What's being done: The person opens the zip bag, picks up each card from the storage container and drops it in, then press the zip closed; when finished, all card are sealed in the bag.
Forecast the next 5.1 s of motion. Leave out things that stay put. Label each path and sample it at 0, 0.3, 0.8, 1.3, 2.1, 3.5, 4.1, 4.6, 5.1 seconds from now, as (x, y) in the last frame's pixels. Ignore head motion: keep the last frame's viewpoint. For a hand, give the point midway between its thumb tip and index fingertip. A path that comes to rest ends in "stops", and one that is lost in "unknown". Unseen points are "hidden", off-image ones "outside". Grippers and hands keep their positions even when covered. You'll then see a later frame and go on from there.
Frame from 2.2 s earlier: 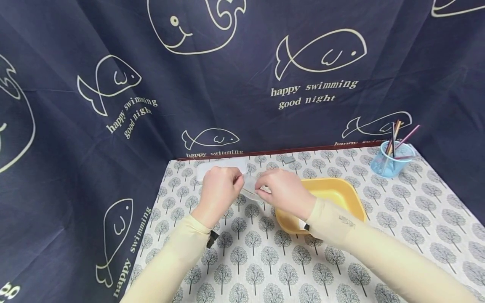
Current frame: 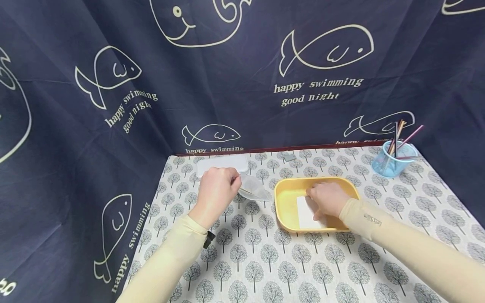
thin white card: (311, 212) (312, 212) (314, 211) (317, 212) (317, 208) (271, 180) (262, 184) (258, 183) hidden
right hand: (318, 211) (317, 207) (321, 204) (327, 202) (329, 198) (295, 179) (277, 190) (269, 191) (264, 193)

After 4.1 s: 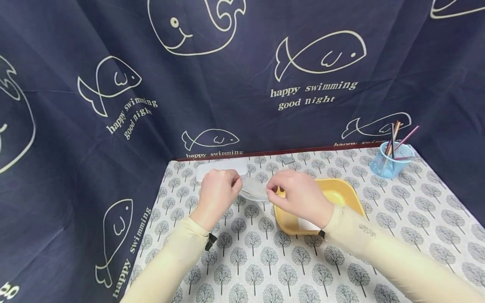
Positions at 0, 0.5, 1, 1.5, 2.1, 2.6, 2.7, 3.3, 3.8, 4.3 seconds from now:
thin white card: (307, 225) (307, 225) (307, 225) (307, 225) (307, 225) (307, 225) (307, 225) (307, 225) (307, 225) (298, 210)
right hand: (274, 192) (266, 193) (262, 195) (260, 196) (261, 195) (277, 187) (282, 186) (309, 190) (315, 209) (313, 209)

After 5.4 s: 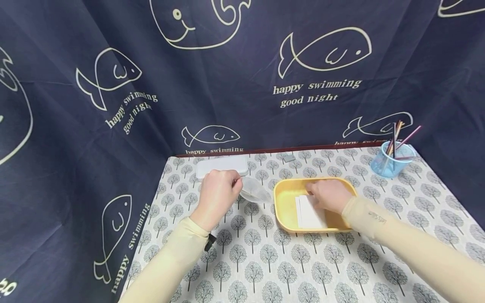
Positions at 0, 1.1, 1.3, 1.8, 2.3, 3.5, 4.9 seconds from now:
thin white card: (313, 211) (303, 186) (298, 178) (281, 184) (265, 190) (257, 185) hidden
right hand: (317, 202) (318, 182) (318, 178) (304, 184) (283, 191) (268, 193) (261, 194)

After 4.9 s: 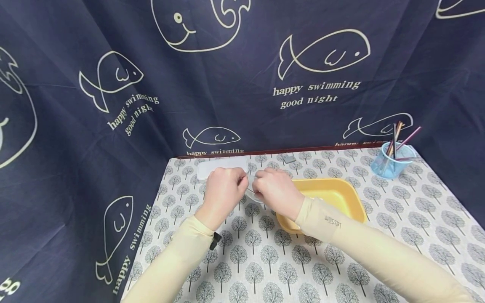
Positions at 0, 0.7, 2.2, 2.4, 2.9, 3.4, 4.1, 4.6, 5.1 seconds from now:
thin white card: (309, 217) (309, 217) (309, 217) (309, 217) (307, 211) (310, 210) (313, 211) (313, 205) (306, 184)
right hand: (261, 194) (273, 186) (315, 210) (313, 210) (313, 209) (316, 201) (325, 203) (323, 195) (318, 179)

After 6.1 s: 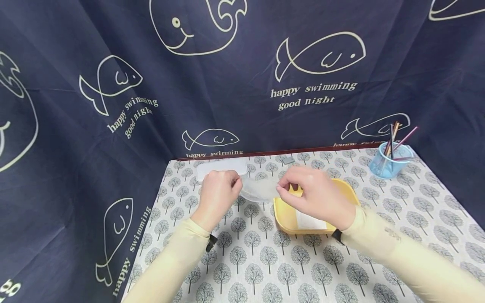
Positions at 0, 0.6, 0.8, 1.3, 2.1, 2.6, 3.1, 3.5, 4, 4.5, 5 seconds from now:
thin white card: (264, 187) (258, 191) (257, 191) (255, 189) hidden hidden hidden hidden hidden hidden hidden
thin white card: (310, 221) (310, 221) (310, 221) (310, 221) (310, 221) (310, 221) (310, 221) (310, 221) (310, 221) (310, 221) (292, 208)
right hand: (287, 191) (274, 199) (272, 198) (264, 199) (259, 197) (260, 195) (284, 183) (299, 183) (312, 192) (317, 210) (316, 210)

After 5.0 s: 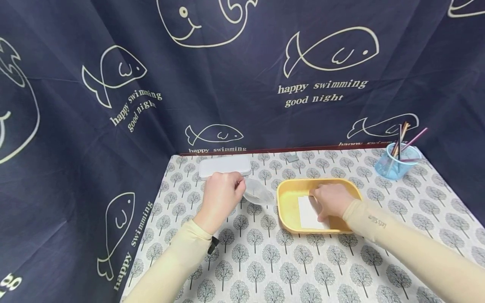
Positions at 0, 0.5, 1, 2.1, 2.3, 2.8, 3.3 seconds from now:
thin white card: (311, 212) (319, 212) (322, 217) (305, 188) (294, 189) (279, 197) (271, 191)
right hand: (320, 210) (325, 204) (326, 203) (313, 180) (307, 183) (290, 191) (277, 195)

